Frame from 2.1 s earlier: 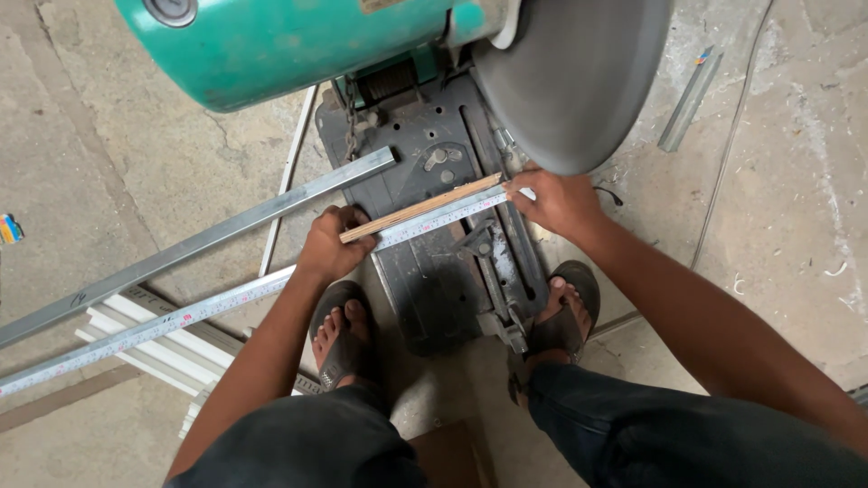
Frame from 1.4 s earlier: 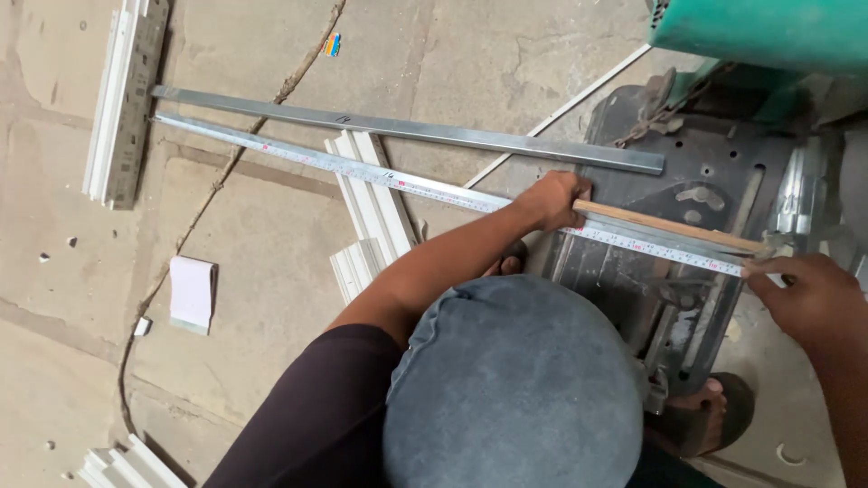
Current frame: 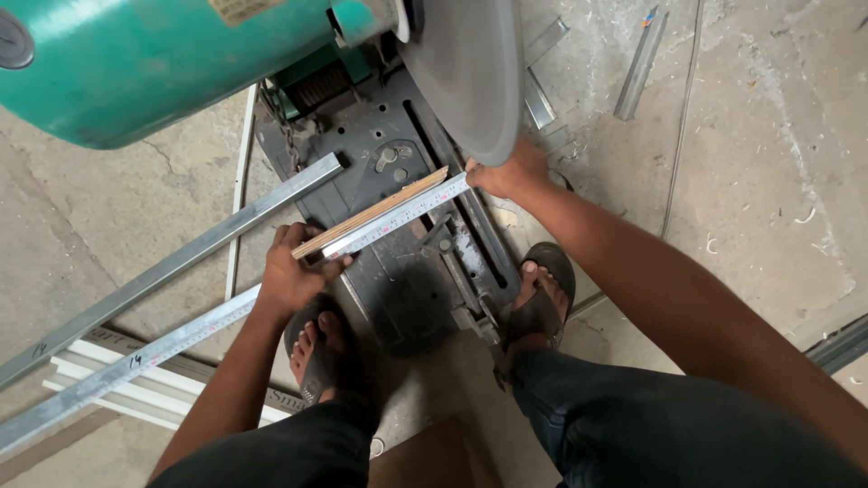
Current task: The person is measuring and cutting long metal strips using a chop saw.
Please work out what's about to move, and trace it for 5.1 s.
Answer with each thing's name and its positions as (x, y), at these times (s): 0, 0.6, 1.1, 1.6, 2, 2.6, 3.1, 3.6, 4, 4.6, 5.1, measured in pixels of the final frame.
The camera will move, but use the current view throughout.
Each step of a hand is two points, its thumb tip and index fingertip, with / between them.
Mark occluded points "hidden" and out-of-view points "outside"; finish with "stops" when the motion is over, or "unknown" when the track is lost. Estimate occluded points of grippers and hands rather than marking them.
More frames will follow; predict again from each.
tape measure: (359, 240) (342, 237) (239, 279) (285, 258) (278, 262) (274, 266) (276, 266) (264, 269) (323, 238) (357, 235) (352, 238)
long metal strip marked 14: (210, 323) (180, 315) (188, 305) (165, 322) (170, 316) (163, 320) (168, 319) (215, 288) (178, 307) (207, 313) (205, 317)
left hand: (342, 261)/(318, 237) (338, 252)/(311, 229) (323, 250)/(288, 222) (250, 270)/(234, 269) (250, 280)/(237, 276) (246, 283)/(234, 281) (244, 282)/(231, 282) (198, 297)/(149, 311) (313, 271)/(265, 244) (332, 267)/(310, 254) (335, 264)/(307, 258)
right hand: (468, 179)/(472, 169) (475, 166)/(482, 155) (478, 152)/(487, 156) (479, 161)/(489, 151) (477, 160)/(486, 150) (475, 165)/(487, 154) (475, 172)/(485, 159) (494, 158)/(498, 146) (467, 170)/(479, 160) (466, 180)/(475, 166) (466, 178)/(474, 169)

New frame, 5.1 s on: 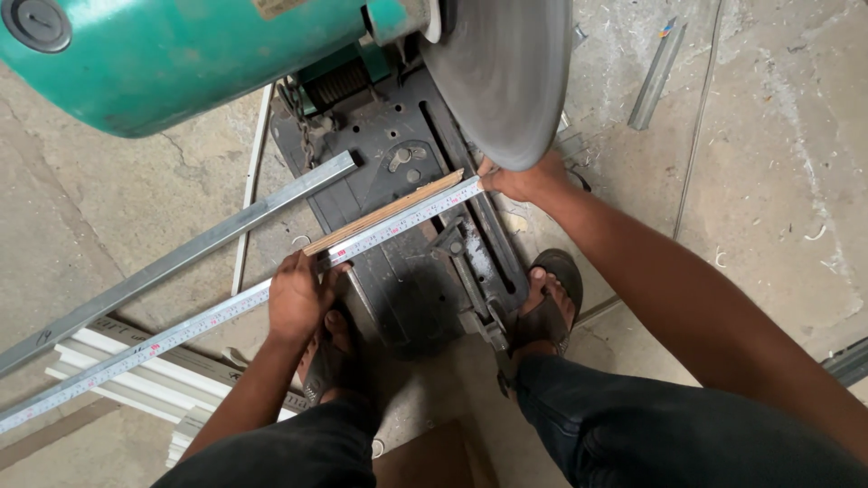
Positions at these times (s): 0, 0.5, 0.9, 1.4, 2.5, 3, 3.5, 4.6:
tape measure: (364, 241) (363, 240) (370, 239) (370, 240) (377, 236) (294, 277) (290, 277) (280, 262)
long metal strip marked 14: (217, 314) (216, 314) (218, 311) (220, 312) (228, 307) (225, 307) (213, 312) (200, 298)
left hand: (346, 266)/(318, 259) (346, 264)/(318, 269) (348, 265)/(316, 255) (349, 265)/(322, 265) (343, 254)/(333, 227) (370, 227)/(379, 175) (369, 232)/(378, 187) (385, 203)/(389, 171)
right hand: (479, 185)/(488, 177) (481, 184)/(488, 178) (483, 187)/(487, 177) (483, 190)/(489, 175) (483, 186)/(488, 173) (478, 188)/(481, 177) (477, 187)/(481, 175) (501, 150)/(512, 157)

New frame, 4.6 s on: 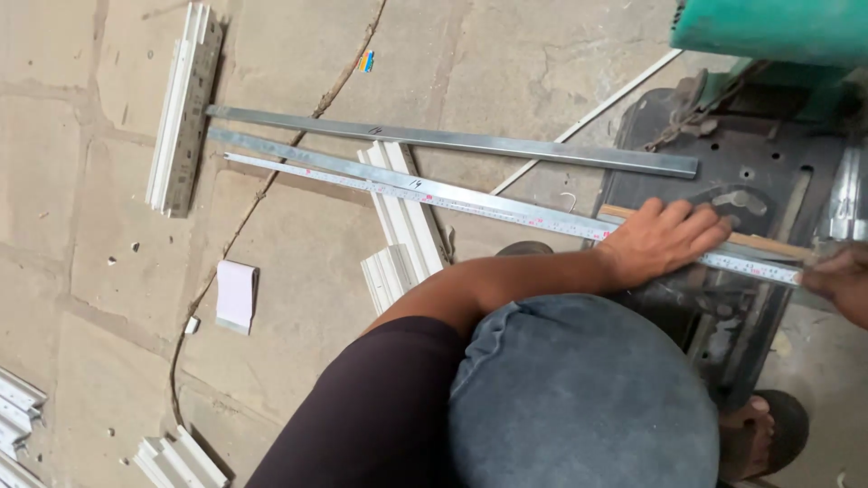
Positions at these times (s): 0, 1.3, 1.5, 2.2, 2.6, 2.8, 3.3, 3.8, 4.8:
tape measure: (502, 214) (489, 210) (488, 212) (482, 210) (488, 210) stops
right hand: (798, 274)/(803, 288) (787, 278)/(807, 286) (788, 281)/(812, 286) (784, 287)/(808, 290) (785, 290)/(811, 294) (796, 291)/(815, 298) (784, 288)/(808, 297) (783, 292)/(811, 297) (786, 297)/(813, 303)

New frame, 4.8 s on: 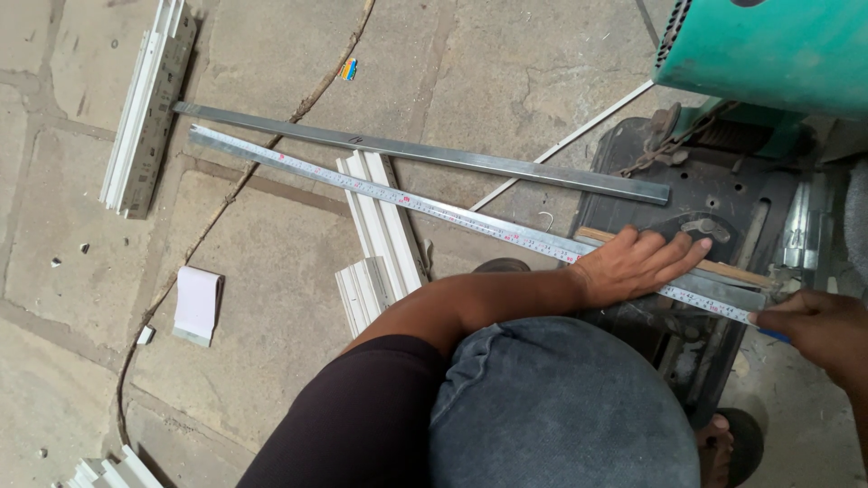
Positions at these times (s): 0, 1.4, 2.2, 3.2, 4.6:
tape measure: (475, 224) (472, 240) (503, 254) (462, 223) (508, 243)
long metal strip marked 14: (468, 218) (450, 220) (496, 240) (456, 220) (478, 232)
left hand: (662, 262)/(705, 243) (638, 272)/(687, 247) (658, 300)/(688, 260) (670, 292)/(696, 306) (651, 298)/(654, 293)
right hand: (751, 318)/(775, 324) (741, 327)/(753, 328) (741, 327)/(758, 325) (760, 323)/(779, 325) (755, 318)/(793, 319)

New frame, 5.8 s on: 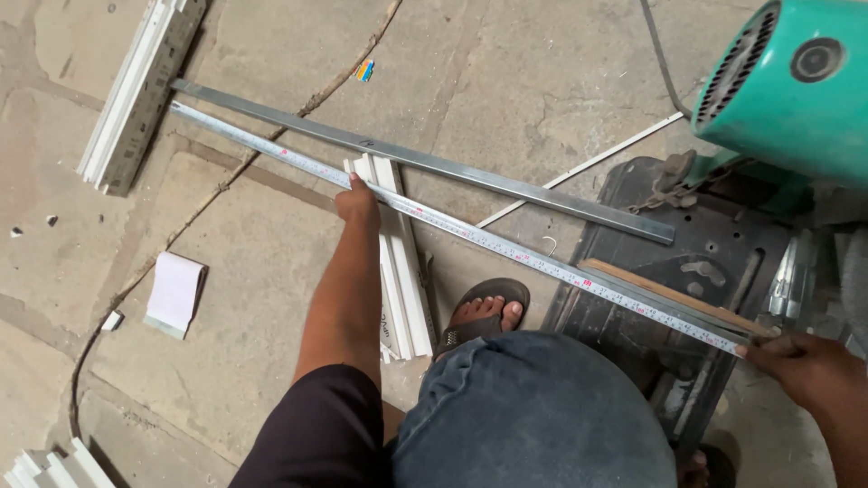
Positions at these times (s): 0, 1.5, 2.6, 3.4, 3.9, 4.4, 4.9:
tape measure: (458, 228) (443, 234) (606, 290) (527, 268) (529, 262) stops
long metal strip marked 14: (454, 225) (418, 219) (500, 241) (522, 256) (523, 252) (529, 253) (531, 255)
left hand: (353, 173)/(359, 195) (336, 175)/(336, 197) (588, 299)/(588, 264) (637, 300)/(676, 275) (637, 307)/(679, 283) (643, 304)/(679, 283) (645, 305)/(681, 284)
right hand: (742, 356)/(769, 366) (737, 356)/(750, 354) (737, 348)/(753, 350) (731, 347)/(750, 346) (735, 347)/(750, 346) (738, 350)/(775, 352) (740, 351)/(768, 343)

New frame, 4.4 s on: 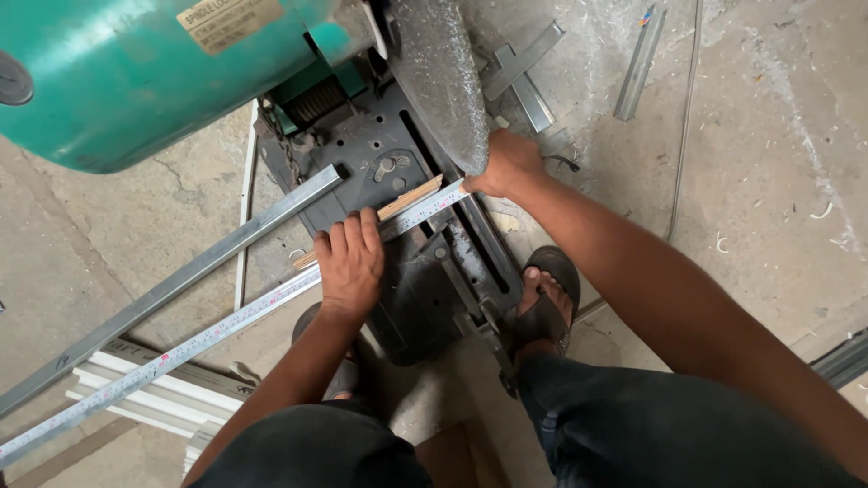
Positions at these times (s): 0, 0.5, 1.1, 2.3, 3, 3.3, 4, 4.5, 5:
tape measure: (285, 291) (282, 292) (275, 294) (522, 201) stops
long metal strip marked 14: (224, 327) (227, 325) (223, 328) (214, 325) (202, 327) (209, 333) (221, 323) (229, 321) (234, 322)
saw vise clamp with screw handle: (465, 294) (465, 294) (465, 294) (462, 292) (452, 293) (451, 293) (451, 293) (453, 274) (455, 281)
right hand: (465, 193)/(489, 164) (467, 191)/(479, 163) (465, 192)/(481, 169) (449, 238)/(472, 206) (426, 258)/(452, 243) (555, 373)/(545, 347) (525, 309)/(525, 293) (513, 336)/(496, 341) (504, 344)/(499, 350)

